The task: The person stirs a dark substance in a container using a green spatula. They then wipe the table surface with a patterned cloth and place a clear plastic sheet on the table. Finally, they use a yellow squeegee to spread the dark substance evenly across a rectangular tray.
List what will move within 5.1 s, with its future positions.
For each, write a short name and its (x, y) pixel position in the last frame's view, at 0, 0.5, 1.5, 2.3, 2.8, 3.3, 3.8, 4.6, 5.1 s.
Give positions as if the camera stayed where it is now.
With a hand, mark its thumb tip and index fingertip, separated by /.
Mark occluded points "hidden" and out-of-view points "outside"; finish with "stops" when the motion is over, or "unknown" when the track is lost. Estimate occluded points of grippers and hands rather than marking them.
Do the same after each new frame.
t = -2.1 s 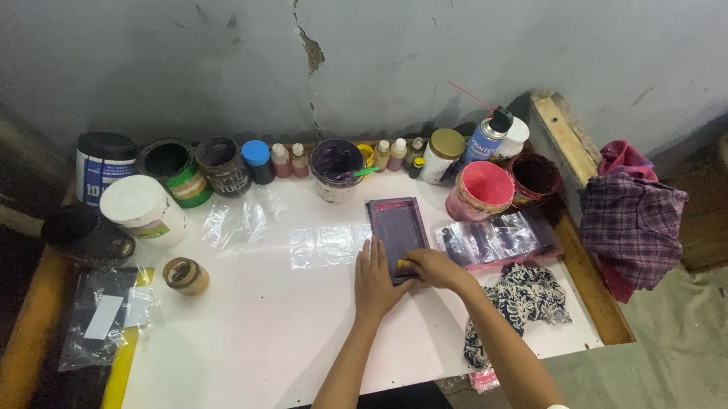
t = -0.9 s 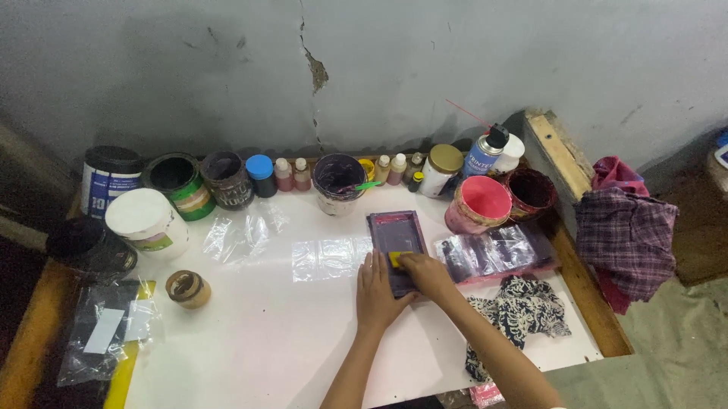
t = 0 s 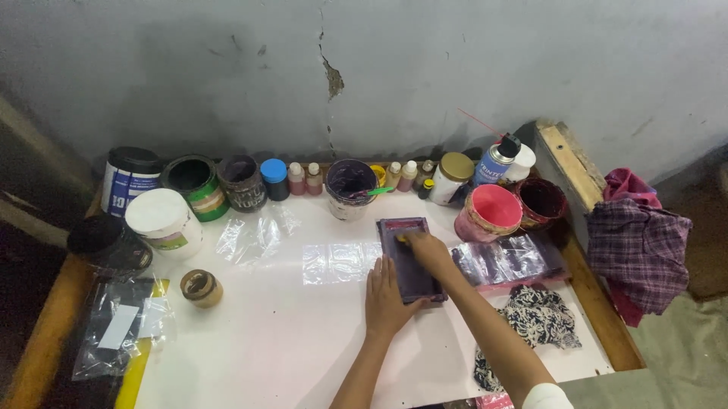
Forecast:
yellow squeegee: (405, 239) (407, 263) (409, 243) (420, 284) (403, 240) (404, 266) (415, 278) (406, 238) (410, 261)
right hand: (408, 242)/(404, 236) (413, 273)/(406, 266) (412, 247)/(405, 243) (426, 288)/(420, 285) (408, 246)/(393, 238) (414, 281)/(403, 266) (417, 280)/(412, 281) (406, 240)/(401, 241) (420, 267)/(404, 261)

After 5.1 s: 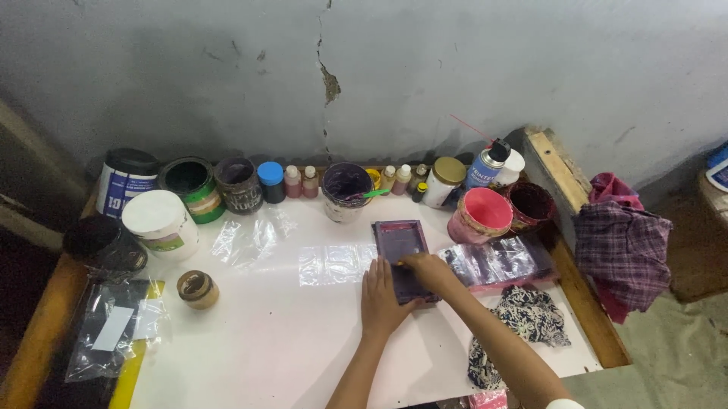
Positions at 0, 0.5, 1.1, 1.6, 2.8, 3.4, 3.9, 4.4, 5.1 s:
yellow squeegee: (404, 262) (409, 284) (401, 240) (403, 268) (397, 242) (405, 283) (408, 250) (401, 247) (411, 290)
right hand: (413, 268)/(397, 262) (420, 295)/(411, 289) (405, 245)/(393, 239) (416, 280)/(402, 265) (407, 249)/(392, 241) (415, 290)/(404, 284) (409, 250)/(403, 247) (408, 256)/(396, 246) (416, 294)/(407, 288)

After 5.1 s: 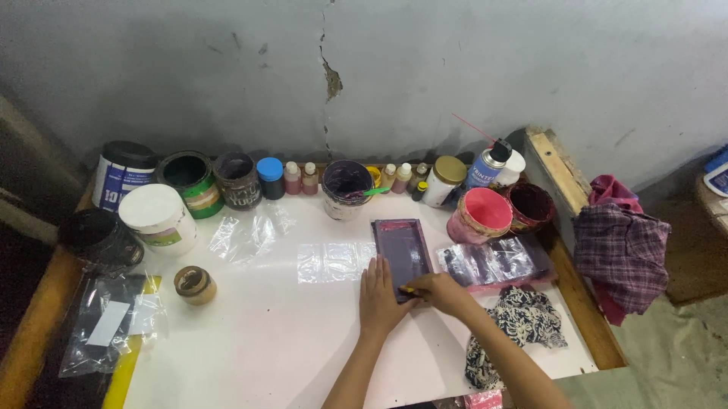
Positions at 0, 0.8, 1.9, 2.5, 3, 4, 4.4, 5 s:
yellow squeegee: (409, 290) (395, 249) (401, 241) (407, 267) (409, 288) (412, 286) (411, 288) (403, 242)
left hand: (423, 302)/(386, 261) (422, 302)/(384, 259) (424, 302)/(385, 260) (423, 303)/(386, 261) (422, 304)/(386, 261) (415, 315)/(388, 252) (399, 301)/(387, 238) (384, 286)/(387, 238)
right hand: (414, 294)/(405, 288) (397, 253)/(389, 249) (402, 242)/(397, 240) (410, 272)/(404, 270) (414, 295)/(406, 290) (415, 291)/(409, 287) (415, 291)/(409, 287) (404, 244)/(398, 243)

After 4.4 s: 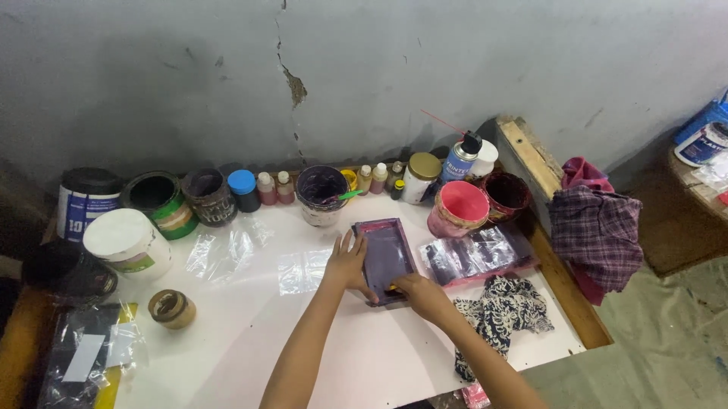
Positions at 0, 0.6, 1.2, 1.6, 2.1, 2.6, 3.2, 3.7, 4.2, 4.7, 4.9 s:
yellow squeegee: (395, 287) (383, 243) (380, 261) (386, 286) (384, 240) (392, 273) (385, 246) (383, 259) (395, 291) (382, 240) (383, 249)
left hand: (382, 303)/(366, 240) (366, 289)/(366, 240) (361, 282)/(366, 241) (364, 292)/(366, 243) (359, 276)/(365, 242) (364, 294)/(365, 243) (366, 275)/(366, 242) (367, 280)/(367, 241) (365, 284)/(365, 242) (364, 270)/(366, 241) (362, 270)/(365, 241)
right hand: (399, 290)/(393, 287) (384, 244)/(379, 244) (384, 263)/(377, 261) (393, 291)/(386, 288) (383, 240)/(378, 239) (396, 277)/(388, 274) (388, 247)/(380, 246) (390, 263)/(379, 260) (397, 293)/(391, 291) (382, 241)/(375, 239) (384, 253)/(378, 249)

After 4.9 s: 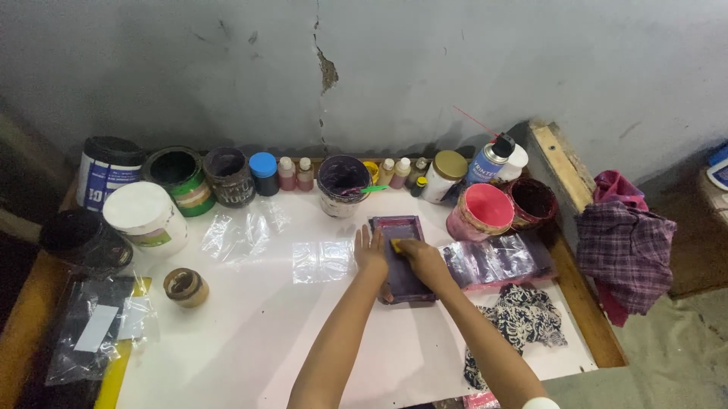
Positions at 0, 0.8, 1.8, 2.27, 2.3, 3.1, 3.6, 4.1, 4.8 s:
yellow squeegee: (399, 245) (405, 251) (401, 283) (408, 291) (408, 292) (419, 291) (419, 291) (419, 291) (424, 287)
left hand: (379, 266)/(383, 236) (379, 264)/(380, 236) (376, 268)/(380, 235) (381, 274)/(385, 234) (383, 275)/(387, 234) (364, 284)/(361, 278) stops
right hand: (400, 249)/(394, 245) (409, 255)/(401, 252) (409, 290)/(399, 283) (407, 296)/(403, 290) (407, 296)/(403, 290) (425, 278)/(431, 275) (430, 278)/(430, 274) (431, 277)/(432, 273) (435, 273)/(437, 271)

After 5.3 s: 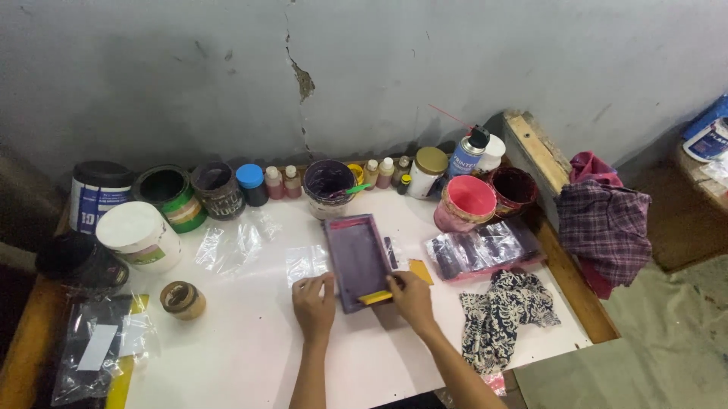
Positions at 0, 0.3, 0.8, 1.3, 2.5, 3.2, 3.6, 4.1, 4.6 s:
yellow squeegee: (375, 297) (370, 295) (376, 291) (376, 291) (371, 286) (369, 287) (367, 285) (362, 232) (366, 251)
left hand: (329, 278)/(330, 277) (342, 280)/(331, 272) (346, 285)/(339, 271) (353, 296)/(340, 261) (382, 302)/(343, 259) (375, 299)/(339, 258) stops
right hand: (388, 279)/(390, 274) (384, 277)/(387, 274) (388, 274)/(391, 275) (391, 273)/(395, 260) (372, 293)/(369, 290) (372, 300)/(373, 293) (373, 294)/(372, 292) (366, 236)/(365, 235) (371, 258)/(364, 251)

